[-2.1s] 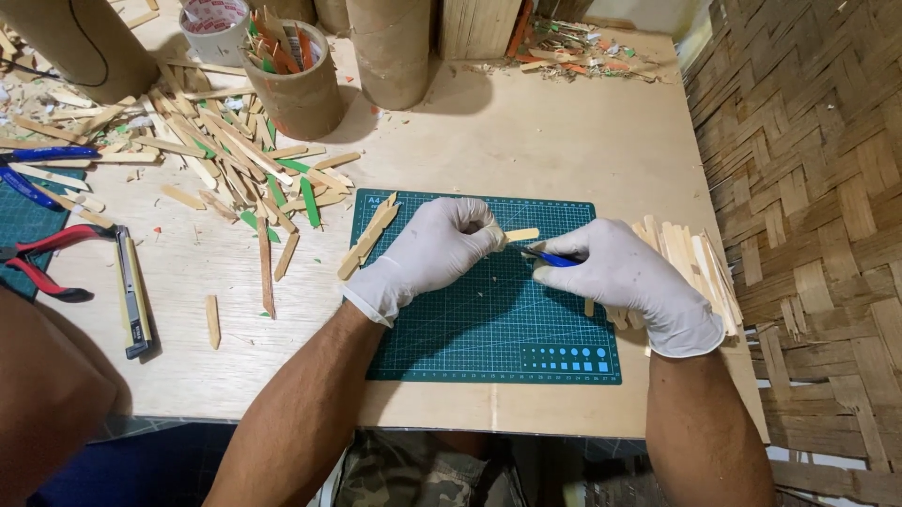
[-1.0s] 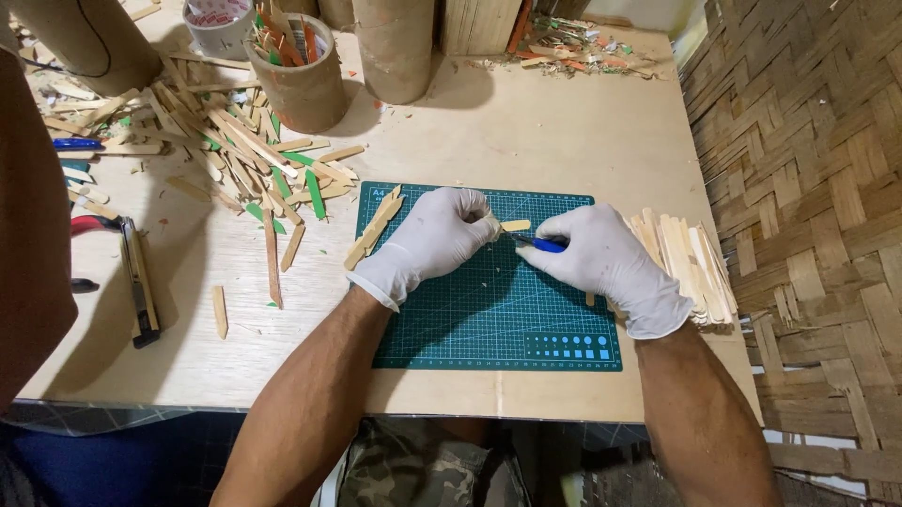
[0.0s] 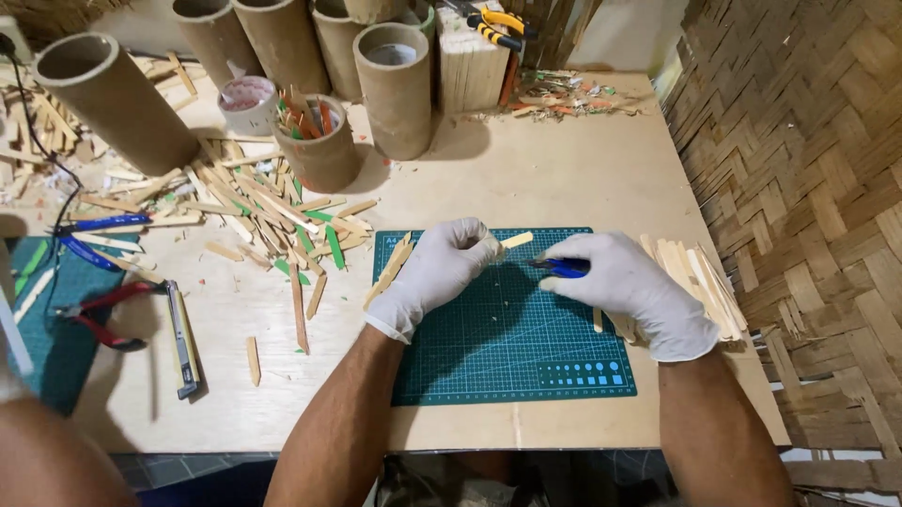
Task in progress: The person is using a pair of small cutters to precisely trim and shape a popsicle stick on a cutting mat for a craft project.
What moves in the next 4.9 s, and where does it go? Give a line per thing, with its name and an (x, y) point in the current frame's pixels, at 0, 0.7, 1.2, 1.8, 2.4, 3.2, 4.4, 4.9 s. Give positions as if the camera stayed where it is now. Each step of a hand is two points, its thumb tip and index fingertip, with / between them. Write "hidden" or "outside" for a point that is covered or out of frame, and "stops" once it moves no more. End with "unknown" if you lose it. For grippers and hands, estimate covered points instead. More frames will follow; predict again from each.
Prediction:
blue-handled cutters: (564, 266) (540, 262) (554, 242) (578, 223) (596, 217) (578, 227) (569, 257) (559, 259)
notched wooden popsicle stick: (509, 244) (510, 258) (516, 248) (525, 242) (525, 240) (492, 172) (521, 238) (513, 241)
pointed notched wooden popsicle stick: (509, 244) (510, 258) (516, 248) (525, 242) (525, 240) (492, 172) (521, 238) (513, 241)
left hand: (496, 252)/(495, 263) (502, 263)/(503, 269) (499, 255)/(502, 261) (503, 231)/(510, 238) (503, 253)/(506, 250) (467, 206)/(471, 210) (511, 252)/(497, 254) (511, 256)/(489, 260)
right hand: (549, 286)/(538, 262) (523, 263)/(521, 248) (513, 261)/(524, 225) (543, 235)/(555, 243) (560, 231)/(574, 234) (572, 216)/(553, 218) (565, 282)/(570, 274) (549, 284)/(556, 279)

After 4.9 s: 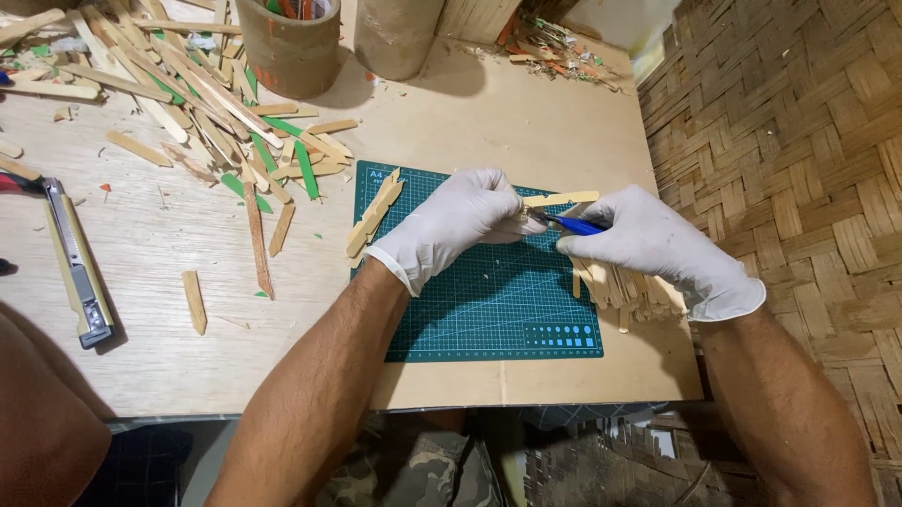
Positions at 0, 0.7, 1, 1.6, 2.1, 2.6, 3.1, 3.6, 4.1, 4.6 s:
blue-handled cutters: (572, 224) (576, 222) (577, 225) (586, 231) (625, 220) (583, 213) (597, 210) (604, 195) (606, 198) (608, 191)
notched wooden popsicle stick: (555, 199) (559, 204) (560, 206) (565, 213) (558, 189) (541, 193) (546, 201) (545, 189) (553, 198) (551, 180)
pointed notched wooden popsicle stick: (555, 199) (559, 204) (560, 206) (565, 213) (558, 189) (541, 193) (546, 201) (545, 189) (553, 198) (551, 180)
left hand: (547, 214)/(524, 215) (538, 216)/(528, 216) (538, 221)/(529, 225) (546, 225)/(537, 231) (520, 194)/(514, 205) (512, 208)/(516, 216) (503, 209)/(514, 217) (518, 201)/(519, 164) (514, 192)/(530, 184) (516, 185)/(521, 108)
right hand: (562, 248)/(561, 244) (548, 246)/(559, 229) (556, 237)/(571, 230) (571, 242)/(593, 242) (609, 238)/(589, 224) (563, 198)/(576, 187) (561, 213)/(580, 187) (571, 198)/(586, 217) (573, 203)/(586, 226) (577, 196)/(585, 211)

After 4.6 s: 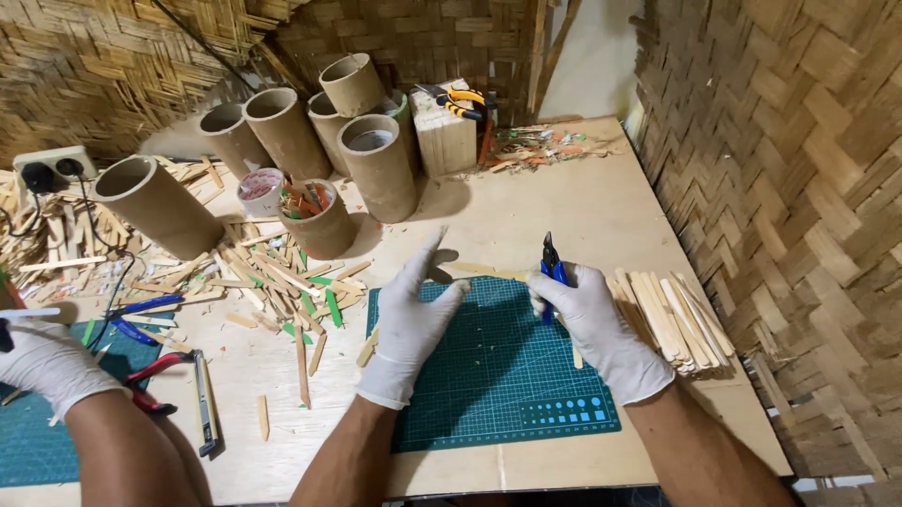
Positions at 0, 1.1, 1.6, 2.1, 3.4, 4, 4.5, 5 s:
blue-handled cutters: (551, 266) (526, 290) (522, 297) (527, 286) (538, 275) (602, 239) (622, 233) (566, 273)
notched wooden popsicle stick: (493, 272) (452, 269) (466, 270) (468, 271) (395, 305) (390, 310) (379, 329) (379, 329)
pointed notched wooden popsicle stick: (493, 272) (452, 269) (472, 273) (490, 259) (505, 247) (580, 196) (599, 189) (478, 265)
left hand: (463, 284)/(440, 229) (458, 268)/(467, 268) (493, 282)/(485, 263) (492, 275)/(478, 257) (392, 319)/(397, 306) (390, 337)/(376, 322) (525, 301)/(526, 282) (489, 266)/(495, 271)
right hand: (523, 278)/(534, 289) (493, 294)/(500, 278) (491, 301)/(495, 288) (505, 297)/(509, 306) (512, 283)/(516, 288) (574, 245)/(579, 255) (602, 229)/(609, 236) (549, 283)/(549, 268)

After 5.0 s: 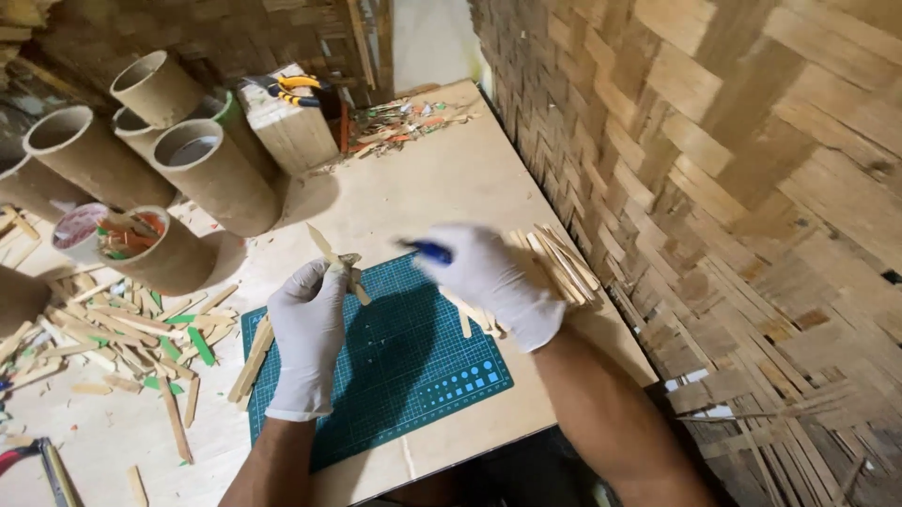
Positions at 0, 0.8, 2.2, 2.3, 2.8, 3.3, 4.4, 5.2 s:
blue-handled cutters: (430, 251) (478, 241) (482, 231) (480, 239) (497, 225) (499, 223) (415, 270) (407, 277)
pointed notched wooden popsicle stick: (338, 263) (366, 274) (382, 273) (382, 275) (385, 284) (390, 286) (396, 281) (388, 286)
left hand: (350, 262)/(358, 265) (371, 278)/(376, 277) (388, 284)/(390, 279) (390, 284)/(392, 278) (390, 286)/(396, 283) (397, 292)/(401, 291) (411, 299)/(410, 280) (409, 300)/(411, 287)
right hand: (415, 264)/(412, 250) (474, 259)/(474, 259) (480, 250)/(481, 241) (482, 264)/(481, 258) (496, 245)/(501, 253) (485, 241)/(497, 246) (387, 270)/(387, 258) (371, 293)/(373, 261)

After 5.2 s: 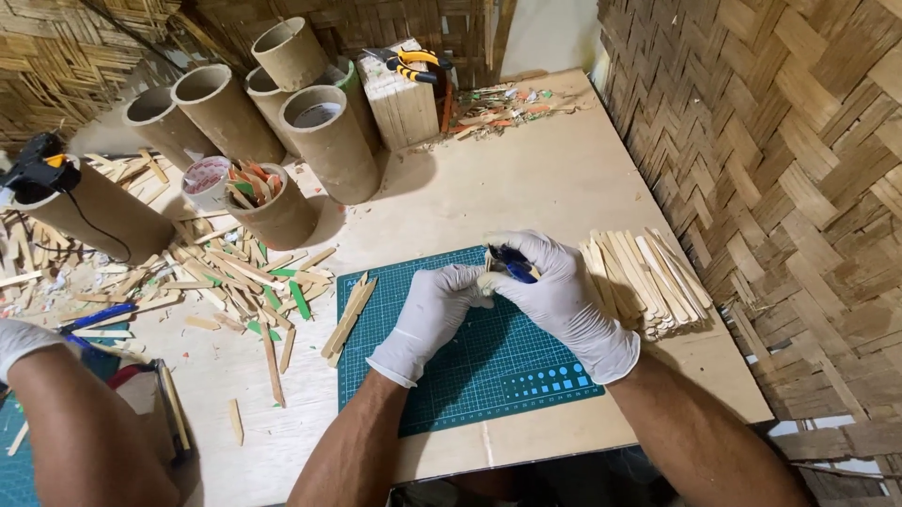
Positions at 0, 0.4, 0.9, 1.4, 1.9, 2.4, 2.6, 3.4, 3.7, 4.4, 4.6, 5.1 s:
blue-handled cutters: (513, 263) (520, 263) (518, 265) (517, 261) (500, 263) (508, 263) (505, 270) (518, 243) (526, 237) (524, 241) (520, 258) (531, 255)
pointed notched wooden popsicle stick: (488, 270) (489, 265) (488, 270) (486, 268) (447, 257) (448, 246) (444, 249) (450, 247) (455, 240) (466, 247) stops
plain wooden popsicle stick: (488, 270) (489, 265) (488, 270) (486, 268) (447, 257) (448, 246) (444, 249) (450, 247) (455, 240) (466, 247) stops
left hand: (503, 287)/(507, 275) (497, 285)/(501, 270) (495, 289)/(499, 278) (495, 282)/(495, 272) (449, 247)/(449, 244) (442, 244)/(450, 225) (436, 247)/(445, 237) (433, 242)/(444, 231) (423, 233)/(425, 213) (422, 234)/(429, 231) (413, 232)/(421, 230) (423, 229)/(430, 226)
right hand: (473, 274)/(482, 242) (483, 263)/(484, 245) (485, 271)/(486, 256) (483, 267)/(486, 249) (471, 283)/(474, 278) (484, 262)/(488, 254) (483, 263)/(483, 255) (488, 255)/(496, 267) (495, 248)/(503, 256) (492, 257)/(495, 250) (484, 258)/(491, 238) (496, 252)/(504, 243)

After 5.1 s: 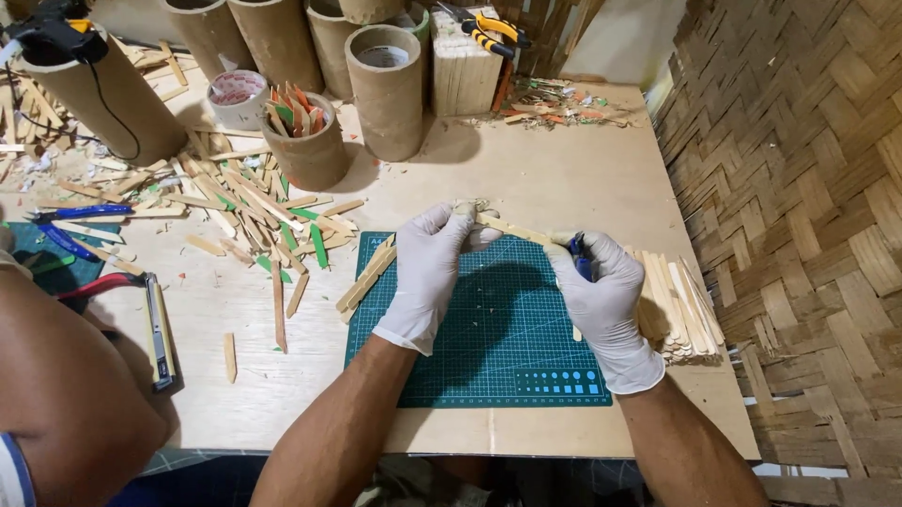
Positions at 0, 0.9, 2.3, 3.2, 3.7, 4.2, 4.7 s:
blue-handled cutters: (579, 256) (591, 242) (575, 263) (572, 255) (579, 240) (579, 246) (560, 259)
pointed notched wooden popsicle stick: (514, 230) (516, 224) (512, 230) (511, 229) (521, 231) (525, 239) (528, 259)
plain wooden popsicle stick: (514, 230) (516, 224) (512, 230) (511, 229) (521, 231) (525, 239) (528, 259)
left hand: (475, 204)/(481, 203) (499, 217)/(492, 199) (475, 208)/(462, 220) (476, 205)/(464, 216) (484, 205)/(475, 216) (517, 247)/(511, 187) (511, 274)/(514, 262)
right hand: (543, 246)/(555, 238) (546, 243)/(558, 229) (544, 247)/(551, 241) (536, 253)/(546, 236) (539, 254)/(551, 254) (546, 250)/(565, 259) (538, 264)/(539, 258)

